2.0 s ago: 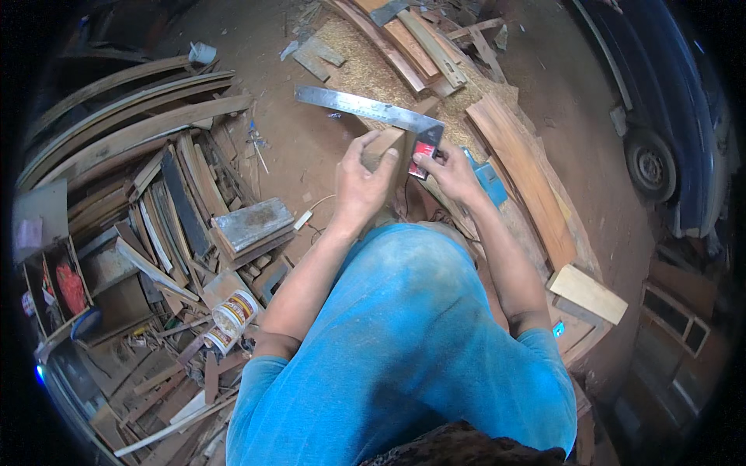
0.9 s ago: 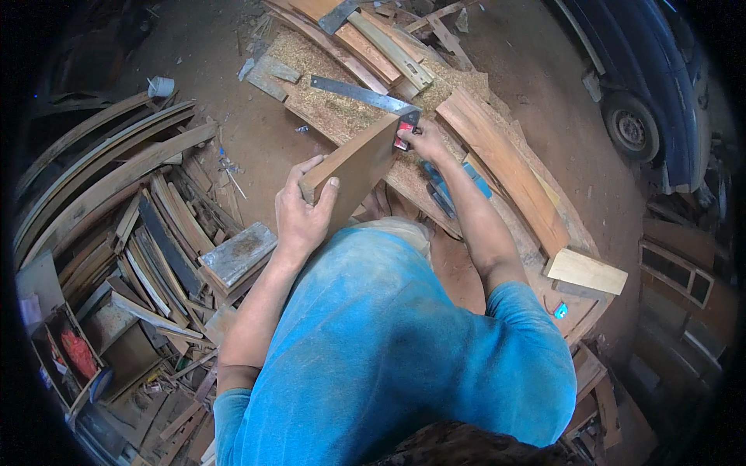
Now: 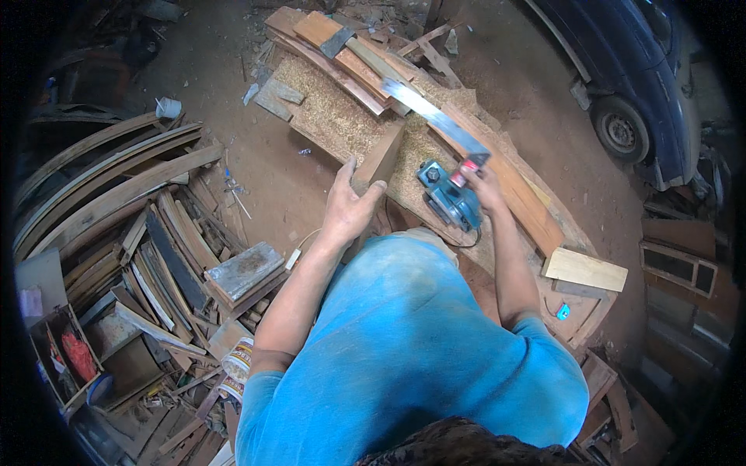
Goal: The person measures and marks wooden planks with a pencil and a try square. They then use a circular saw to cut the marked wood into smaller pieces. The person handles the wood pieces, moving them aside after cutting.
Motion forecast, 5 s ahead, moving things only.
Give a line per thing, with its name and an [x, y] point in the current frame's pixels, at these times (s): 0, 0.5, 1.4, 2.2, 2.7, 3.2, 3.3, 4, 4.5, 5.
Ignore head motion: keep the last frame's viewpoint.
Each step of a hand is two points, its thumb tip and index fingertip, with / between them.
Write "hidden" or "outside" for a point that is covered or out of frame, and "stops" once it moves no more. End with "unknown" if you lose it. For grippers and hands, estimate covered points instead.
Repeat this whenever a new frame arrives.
steel try square with red handle: [445, 125] [495, 157] stops
short wide wooden board: [380, 163] [404, 166] [406, 163] [383, 198] [381, 199] [336, 197] [331, 198] [324, 186] [326, 182] [328, 180]
green carpenter's pencil: hidden hidden hidden hidden hidden hidden hidden outside [353, 156] [374, 169]
left hand: [380, 187]/[352, 162] [426, 176]/[410, 159] [427, 167]/[410, 155] [350, 215]/[342, 196] [359, 215]/[340, 191] [295, 220]/[288, 206] [291, 217]/[285, 203] [284, 191]/[281, 183] [291, 179]/[286, 172] [292, 181]/[286, 172]
right hand: [462, 168]/[462, 166] [513, 187]/[521, 187] [439, 188]/[445, 181] [514, 233]/[519, 231] [537, 162]/[543, 156] outside outside [545, 10]/[544, 5] [364, 162]/[363, 159] [388, 172]/[384, 172]

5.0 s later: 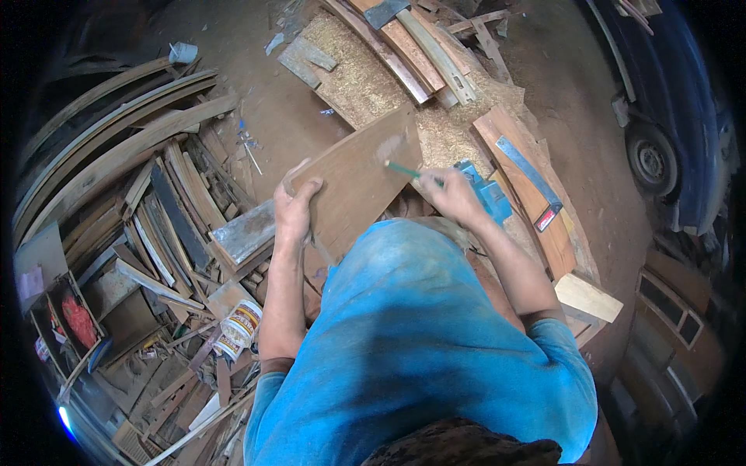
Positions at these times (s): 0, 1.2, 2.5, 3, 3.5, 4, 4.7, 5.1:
short wide wooden board: [359, 182] [380, 187] [386, 185] [423, 203] [618, 282] [607, 296] [588, 319] [590, 303]
green carpenter's pencil: [410, 172] [474, 139] [477, 136] [488, 163] [567, 256] [616, 308] [598, 296] [590, 281]
left hand: [318, 181]/[310, 163] [346, 227]/[344, 194] [346, 232]/[345, 196] [345, 215]/[341, 172] [574, 285]/[569, 217] [556, 325]/[564, 307] [422, 250]/[416, 253] [418, 265]/[414, 267]
right hand: [426, 181]/[421, 176] [489, 143]/[487, 137] [460, 136]/[458, 145] [481, 167]/[481, 167] [565, 262]/[541, 241] [623, 310]/[614, 281] [593, 300]/[599, 299] [588, 285]/[596, 280]

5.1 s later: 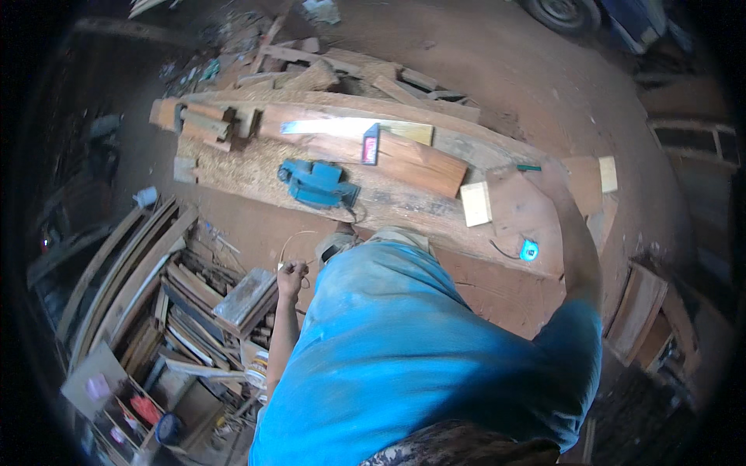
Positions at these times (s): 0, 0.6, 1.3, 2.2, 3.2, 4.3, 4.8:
steel try square with red handle: [342, 127] [333, 126] [359, 138] [220, 205] [238, 153] [252, 181] [264, 142]
green carpenter's pencil: [529, 168] [359, 150] [401, 136] [250, 202] [262, 161] [271, 166] [281, 145]
blue electric hand planer: [317, 184] [317, 184] [317, 184] [317, 184] [317, 184] [317, 184] [298, 198]
left hand: [303, 262]/[304, 265] [248, 302]/[269, 275] [283, 278]/[289, 273] [186, 175]/[188, 173] [217, 157]/[209, 148] [297, 250]/[305, 248] [307, 201]/[298, 191]
right hand: [527, 174]/[537, 161] [361, 153]/[367, 136] [407, 149]/[418, 140] [247, 212]/[253, 209] [265, 163]/[261, 156] [278, 164]/[279, 158] [290, 147]/[293, 140]

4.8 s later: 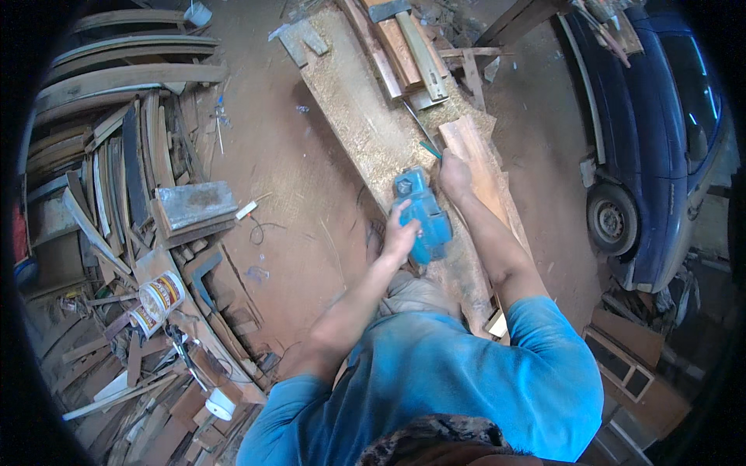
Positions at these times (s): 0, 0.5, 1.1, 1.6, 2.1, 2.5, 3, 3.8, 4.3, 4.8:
steel try square with red handle: [424, 130] [359, 137] [391, 96] [421, 172] [409, 224] [435, 228] stops
green carpenter's pencil: [431, 150] [372, 146] [396, 131] [430, 207] [441, 248] [427, 292] [457, 262] [496, 219] [521, 250] [516, 313]
blue electric hand planer: [422, 217] [290, 292] [313, 303] [305, 289] [318, 313] [384, 342] [480, 346] [520, 336] stops
long reddish plank with knot holes: [481, 181] [481, 181] [481, 181] [481, 181] [481, 181] [481, 181] [481, 181] [491, 214] [514, 257] [486, 256]
left hand: [420, 223]/[411, 202] [291, 298]/[273, 287] [303, 314]/[288, 301] [294, 299]/[277, 279] [298, 310]/[282, 289] [361, 311]/[350, 288] [444, 465]/[457, 456] outside/[594, 463] [491, 265]/[477, 245] [440, 216]/[456, 203]
right hand: [438, 162]/[445, 159] [375, 147]/[378, 144] [408, 136]/[413, 128] [439, 216]/[444, 212] [441, 254]/[444, 253] [423, 301]/[416, 301] [477, 300]/[476, 293] [480, 233]/[500, 206] [508, 268]/[506, 241] [509, 322]/[515, 295]

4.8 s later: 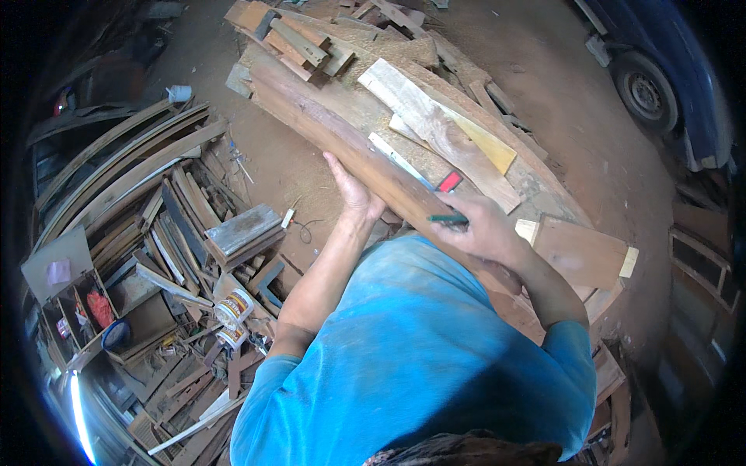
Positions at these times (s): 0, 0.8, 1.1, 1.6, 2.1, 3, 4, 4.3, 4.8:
steel try square with red handle: [408, 167] [408, 167] [408, 167] [408, 167] [408, 167] [408, 167] [408, 167] [397, 178] [306, 111]
green carpenter's pencil: [449, 219] [443, 220] [440, 206] [437, 199] [438, 189] [418, 239] hidden hidden [348, 122]
long reddish plank with knot holes: [379, 169] [336, 185] [330, 188] [330, 183] [340, 165] [315, 175] [288, 182] [284, 191] [289, 188]
left hand: [324, 155]/[362, 135] [305, 136]/[309, 133] [291, 134]/[302, 114] [286, 141]/[298, 122] [263, 155]/[289, 130] [256, 166]/[281, 158] [267, 204]/[297, 189] [253, 219]/[285, 202] [256, 215]/[281, 215]
right hand: [438, 232]/[440, 198] [428, 246]/[436, 200] [423, 239]/[429, 204] [419, 221]/[424, 204] [419, 206]/[423, 194] [412, 238]/[409, 210] [448, 182]/[447, 178] [447, 183]/[435, 176] [338, 143]/[337, 129]

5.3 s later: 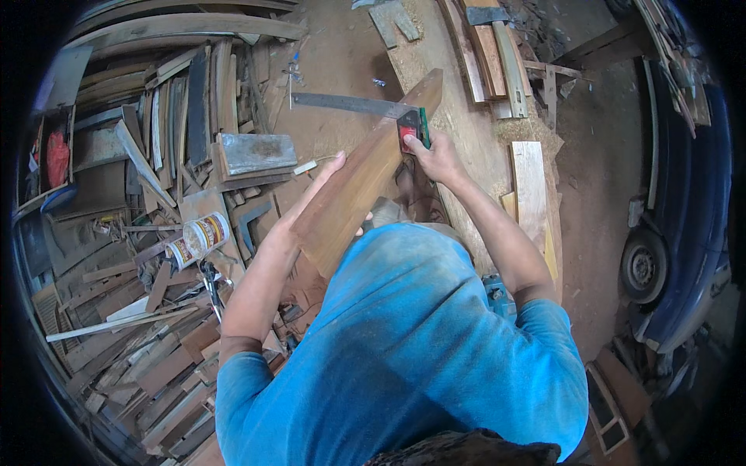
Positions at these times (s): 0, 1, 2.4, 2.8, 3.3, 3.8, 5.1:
steel try square with red handle: [367, 106] [340, 89] [491, 119] stops
green carpenter's pencil: [424, 128] [419, 136] [447, 157] [445, 151] [427, 149] [366, 169] [334, 198]
blue electric hand planer: [498, 296] [498, 296] [498, 296] [498, 296] [497, 303] [497, 309] [469, 221]
long reddish plank with knot holes: [361, 177] [369, 182] [441, 114] [436, 112] [425, 105] [428, 113] [428, 113]
left hand: [342, 155]/[368, 179] [344, 126]/[378, 158] [454, 188]/[450, 163] [448, 171]/[445, 158] [426, 144]/[434, 146] [375, 176]/[378, 178] [341, 201]/[343, 206]
right hand: [409, 140]/[409, 135] [394, 152]/[392, 149] [445, 161]/[454, 147] [444, 155]/[453, 147] [432, 163]/[443, 148] [488, 329]/[499, 319] [471, 240]/[474, 235]

